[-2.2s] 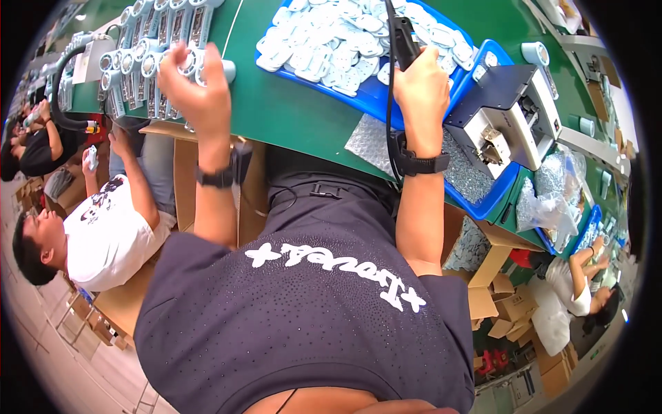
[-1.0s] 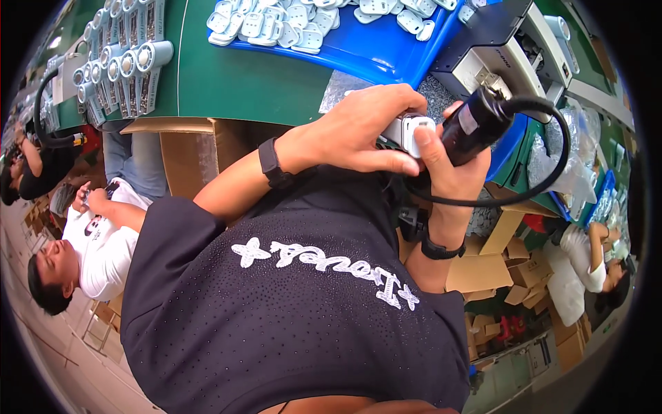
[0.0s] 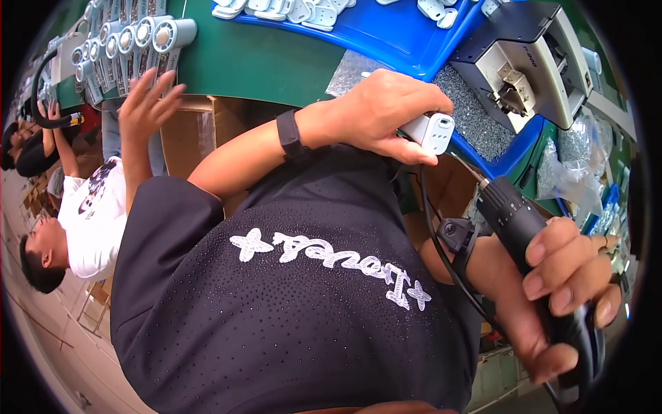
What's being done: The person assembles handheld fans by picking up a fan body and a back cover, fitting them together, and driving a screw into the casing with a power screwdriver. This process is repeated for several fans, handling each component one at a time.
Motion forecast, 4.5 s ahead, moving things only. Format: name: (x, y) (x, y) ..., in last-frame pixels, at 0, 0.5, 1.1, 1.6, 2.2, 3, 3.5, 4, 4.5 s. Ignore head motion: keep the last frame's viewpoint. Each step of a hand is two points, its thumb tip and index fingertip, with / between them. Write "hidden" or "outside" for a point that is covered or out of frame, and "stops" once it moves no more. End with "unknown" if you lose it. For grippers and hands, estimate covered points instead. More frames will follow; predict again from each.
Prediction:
black power screwdriver: (538, 269) (529, 265) (563, 238) (539, 265) (488, 3) (463, 42) (495, 123) (584, 221) (554, 253)
light blue handheld fan body: (171, 47) (171, 47) (171, 47) (171, 47) (171, 47) (171, 61) (364, 92) (403, 113) (416, 116)
small light blue back cover: hidden hidden hidden hidden hidden (390, 77) (415, 124) (425, 119) (439, 122)
right hand: (554, 381)/(603, 298) (516, 374)/(585, 294) (597, 274)/(616, 219) (522, 371)/(588, 286) outside (395, 51)/(417, 8) (427, 107)/(459, 68) (598, 168)/(602, 155) (577, 352)/(617, 286)

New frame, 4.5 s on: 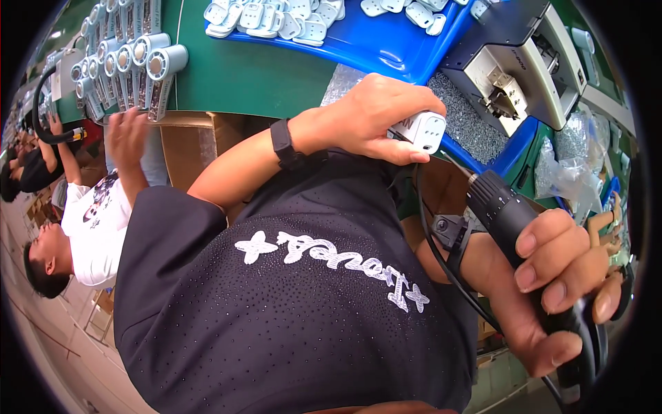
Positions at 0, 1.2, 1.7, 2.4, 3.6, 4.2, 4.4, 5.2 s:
black power screwdriver: (538, 264) (550, 254) (552, 221) (466, 16) (420, 27) (538, 207) (580, 163) (559, 214)
light blue handheld fan body: (162, 75) (162, 75) (162, 75) (162, 75) (214, 76) (399, 145) (397, 125) (409, 123)
small light blue back cover: hidden hidden hidden hidden (382, 31) (420, 152) (418, 130) (432, 129)
right hand: (561, 361)/(604, 298) (589, 316)/(608, 257) (579, 318)/(612, 241) (419, 3)/outside (388, 25)/outside (520, 195)/(540, 151) (615, 173)/(603, 143) (588, 347)/(626, 228)

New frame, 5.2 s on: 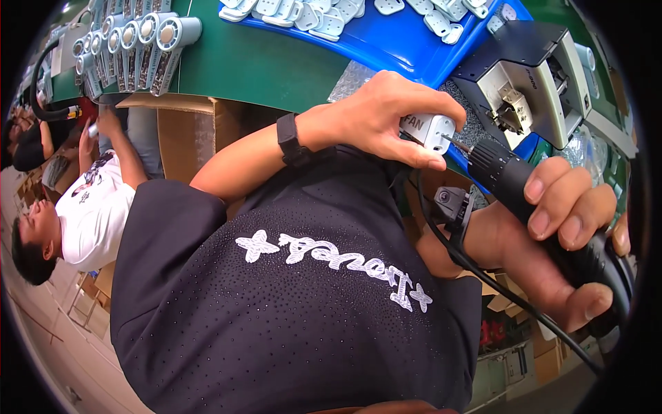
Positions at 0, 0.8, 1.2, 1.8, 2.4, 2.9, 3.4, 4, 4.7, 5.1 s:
black power screwdriver: (559, 228) (568, 192) (562, 210) (558, 212) outside outside (473, 110) (593, 161) (544, 245) (554, 245)
light blue handheld fan body: (418, 127) (417, 126) (418, 130) (385, 119) hidden hidden hidden hidden hidden hidden
light blue handheld fan body: (172, 50) (172, 50) (172, 50) (172, 50) (172, 50) (144, 66) (344, 87) (402, 147) (395, 123) (394, 124)
small light blue back cover: (440, 136) (437, 134) (439, 137) (421, 128) hidden hidden hidden hidden hidden hidden
small light blue back cover: hidden hidden hidden hidden hidden (359, 6) (377, 109) (424, 142) (435, 151) (437, 153)
left hand: (436, 167)/(455, 126) (430, 171)/(450, 122) (431, 173)/(447, 122) (400, 121)/(422, 87) unknown
right hand: (580, 351)/(620, 245) (600, 220)/(589, 172) (589, 342)/(627, 241) (603, 295)/(621, 205) outside outside (396, 97)/(449, 52) (608, 163)/(606, 159) (574, 338)/(609, 252) (586, 349)/(621, 260)

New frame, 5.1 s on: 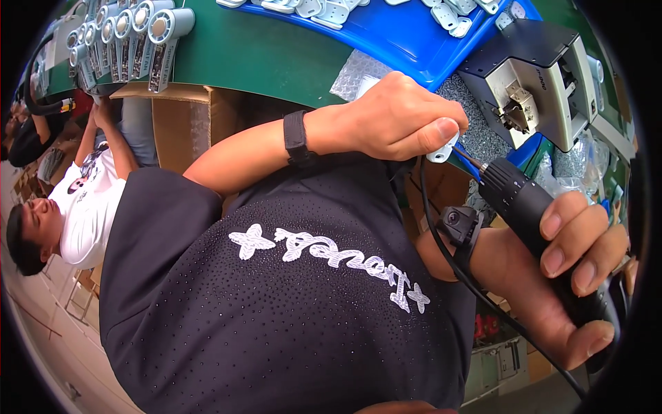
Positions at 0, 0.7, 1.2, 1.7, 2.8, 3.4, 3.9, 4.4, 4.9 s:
black power screwdriver: (559, 254) (559, 237) (560, 250) hidden (585, 318) (556, 279) (556, 266) (555, 250) (556, 243)
light blue handheld fan body: (398, 116) (400, 117) (410, 118) (398, 117) (395, 118) (400, 117) (408, 131) (407, 129) (409, 117)
small light blue back cover: (443, 148) (446, 153) (453, 157) (429, 145) (431, 147) (434, 146) (434, 146) (436, 148) (434, 137)
left hand: (453, 129)/(451, 128) (458, 135)/(456, 136) (459, 137)/(459, 138) (445, 131)/(443, 130) (437, 131)/(441, 128) (447, 126)/(443, 132) (446, 125)/(441, 131) (446, 127)/(442, 133) (425, 141)/(436, 97)
right hand: (582, 360)/(622, 277) (576, 349)/(624, 250) (542, 368)/(564, 277) unknown

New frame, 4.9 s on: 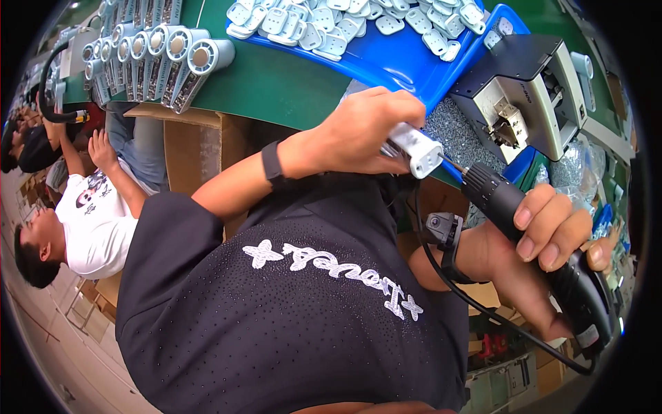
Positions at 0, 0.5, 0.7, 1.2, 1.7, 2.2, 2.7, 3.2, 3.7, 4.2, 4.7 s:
black power screwdriver: (543, 248) (504, 151) (461, 148) (445, 28) (477, 80) (496, 170) (558, 231) (528, 252) (567, 174) (552, 260) (545, 267)
light blue handheld fan body: (200, 71) (200, 71) (200, 71) (200, 71) (244, 105) (398, 149) (415, 153) (423, 157) stops
small light blue back cover: hidden hidden hidden hidden (423, 95) (416, 159) (434, 161) (443, 165) stops
left hand: (420, 164)/(428, 123) outside outside (203, 83)/(182, 65) (249, 115)/(252, 62) (414, 183)/(431, 145) (424, 193)/(437, 140) (426, 200)/(438, 146) stops
right hand: (561, 354)/(594, 258) (476, 119)/(516, 104) (429, 114)/(464, 107) (439, 43)/(466, 29) (427, 79)/(458, 43) (465, 160)/(496, 141) (584, 257)/(606, 209) (534, 363)/(591, 283) (595, 189)/(610, 160) (572, 336)/(602, 277) (565, 358)/(603, 284)

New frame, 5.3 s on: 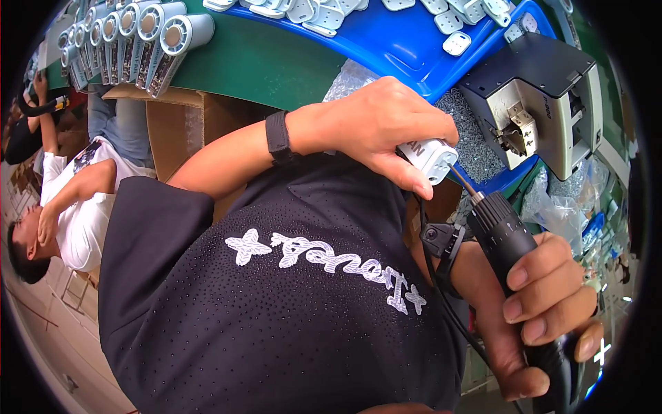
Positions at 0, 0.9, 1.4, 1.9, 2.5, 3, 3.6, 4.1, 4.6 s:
black power screwdriver: (528, 295) (536, 303) (529, 292) (540, 302) (471, 44) outside (495, 63) (423, 222) (563, 287)
light blue handheld fan body: (419, 153) (421, 154) (423, 151) (400, 156) hidden hidden hidden hidden hidden
light blue handheld fan body: (177, 50) (177, 50) (177, 50) (177, 50) (177, 50) (177, 50) (220, 115) (403, 101) (409, 134)
small light blue back cover: (441, 166) (444, 166) (445, 164) (426, 180) hidden hidden hidden hidden hidden
small light blue back cover: hidden hidden hidden hidden hidden hidden (387, 65) (427, 113) (431, 146)
left hand: (421, 205)/(442, 144) (420, 205)/(442, 144) (432, 181)/(445, 152) (450, 158)/(438, 164) unknown
right hand: (515, 413)/(584, 357) (511, 413)/(578, 357) (512, 395)/(578, 339) (539, 360)/(589, 306) (448, 35)/(490, 17) outside (415, 66)/(469, 3) (415, 147)/(476, 154) (564, 314)/(600, 246)

